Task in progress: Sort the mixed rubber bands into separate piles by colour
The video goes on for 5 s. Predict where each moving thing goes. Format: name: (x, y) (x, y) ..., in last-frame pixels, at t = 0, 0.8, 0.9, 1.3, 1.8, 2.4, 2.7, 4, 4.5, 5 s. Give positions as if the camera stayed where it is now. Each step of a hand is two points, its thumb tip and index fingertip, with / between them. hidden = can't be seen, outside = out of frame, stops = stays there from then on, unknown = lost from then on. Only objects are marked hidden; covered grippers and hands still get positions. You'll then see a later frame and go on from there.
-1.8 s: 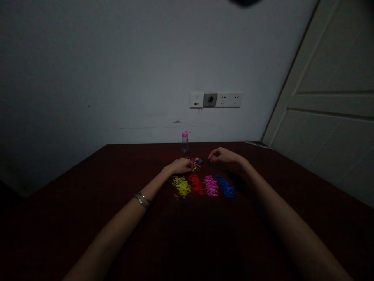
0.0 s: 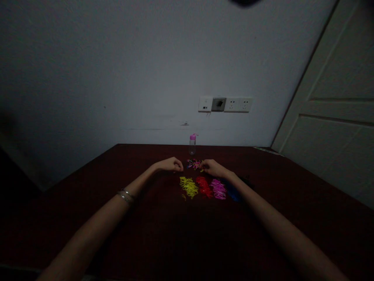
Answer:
left hand: (180, 171)/(182, 173) (174, 161)/(175, 164) (174, 161)/(175, 164) (174, 162)/(175, 165) (182, 162)/(182, 164) (205, 170)/(207, 171) (206, 169)/(206, 170) (184, 158)/(186, 157) stops
right hand: (205, 170)/(199, 170) (202, 170)/(196, 167) (198, 170)/(192, 167) (195, 175)/(188, 172) (234, 167)/(230, 165) (238, 166)/(234, 166) (236, 167)/(232, 167) (206, 169)/(206, 164) (210, 168)/(206, 164) (217, 168)/(211, 165)

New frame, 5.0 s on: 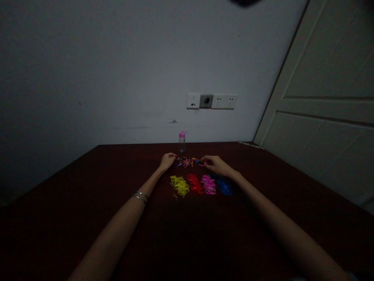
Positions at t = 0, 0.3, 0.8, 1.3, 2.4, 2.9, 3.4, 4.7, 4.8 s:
left hand: (174, 158)/(177, 157) (175, 158)/(177, 157) (178, 162)/(178, 162) (176, 166)/(176, 167) (218, 176)/(220, 176) (198, 163)/(200, 162) (170, 157)/(172, 154) stops
right hand: (206, 165)/(200, 162) (211, 174)/(203, 170) (212, 168)/(207, 166) (212, 170)/(207, 169) (225, 164)/(221, 162) (226, 163)/(222, 162) (221, 164)/(216, 163) (199, 159)/(198, 160) (200, 159)/(199, 160)

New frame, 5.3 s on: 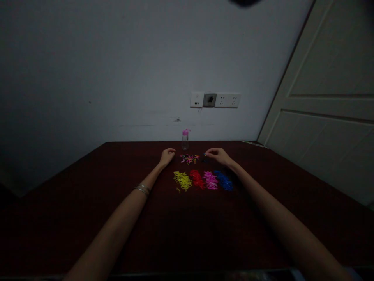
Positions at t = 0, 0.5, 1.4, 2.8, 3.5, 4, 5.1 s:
left hand: (174, 154)/(176, 152) (201, 160)/(200, 158) (200, 161)/(200, 163) (199, 163)/(200, 164) (200, 162)/(200, 162) (200, 162)/(199, 163) (191, 157)/(190, 162)
right hand: (206, 155)/(206, 156) (203, 158)/(203, 159) (202, 160)/(201, 161) (200, 163)/(200, 164) (201, 161)/(200, 162) (200, 163)/(200, 162) (205, 161)/(203, 159)

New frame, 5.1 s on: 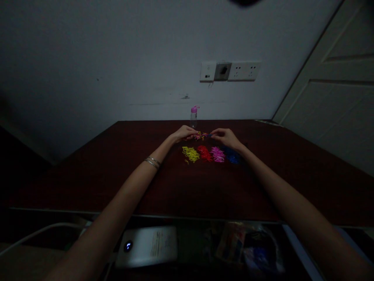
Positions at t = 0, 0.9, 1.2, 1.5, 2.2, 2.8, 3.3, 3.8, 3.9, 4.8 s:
yellow rubber band: (199, 134) (179, 146) stops
left hand: (199, 133)/(198, 137) (183, 141)/(185, 143) (182, 136)/(183, 138) (182, 136)/(183, 138) (191, 135)/(192, 137) (209, 139)/(207, 137) (223, 140)/(224, 141) (220, 132)/(222, 132) (210, 128)/(213, 128) (183, 131)/(186, 130)
right hand: (212, 137)/(210, 135) (227, 144)/(225, 145) (218, 142)/(216, 140) (216, 140)/(212, 137) (230, 145)/(226, 144) (243, 136)/(241, 135) (246, 134)/(244, 133) (245, 134)/(243, 134) (244, 134)/(242, 134) (219, 134)/(216, 133)

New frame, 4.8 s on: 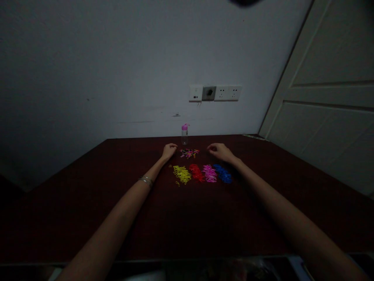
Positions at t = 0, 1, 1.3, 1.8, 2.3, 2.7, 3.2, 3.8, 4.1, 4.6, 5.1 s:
yellow rubber band: hidden hidden hidden (193, 152) (196, 148) (194, 151) (178, 157) hidden hidden hidden hidden
left hand: (175, 149)/(178, 147) (176, 150)/(179, 150) (176, 150)/(179, 150) (179, 149)/(182, 148) (196, 148)/(196, 149) (195, 148)/(195, 150) (176, 155)/(178, 157) (174, 157)/(174, 158) (180, 157)/(180, 156) (181, 156)/(183, 157) (204, 166)/(206, 167)
right hand: (210, 151)/(207, 150) (197, 155)/(192, 154) (194, 156)/(194, 155) (196, 152)/(195, 153) (198, 147)/(197, 149) (198, 149)/(196, 150) (200, 154)/(197, 156) (202, 157)/(199, 158) (211, 149)/(209, 150) (220, 146)/(219, 148) (217, 148)/(216, 149)

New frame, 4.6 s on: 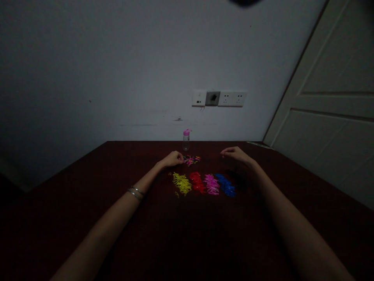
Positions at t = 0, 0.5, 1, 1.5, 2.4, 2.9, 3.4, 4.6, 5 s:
pink rubber band: hidden hidden hidden (196, 158) (206, 158) hidden hidden hidden hidden
red rubber band: hidden hidden hidden hidden (199, 159) (199, 159) (199, 159) (201, 159) (207, 162)
left hand: (182, 163)/(183, 164) (205, 176)/(208, 176) (181, 153)/(182, 152) (178, 154)/(180, 153) (178, 155)/(181, 155) (181, 156)/(182, 155) (197, 161)/(199, 160) (199, 160)/(199, 160) (205, 163)/(206, 164)
right hand: (223, 154)/(222, 155) (220, 156)/(218, 157) (213, 159)/(210, 160) (199, 161)/(196, 158) (209, 160)/(205, 157) (218, 163)/(212, 162) (231, 157)/(228, 158) (237, 159)/(234, 159) (238, 159)/(234, 159)

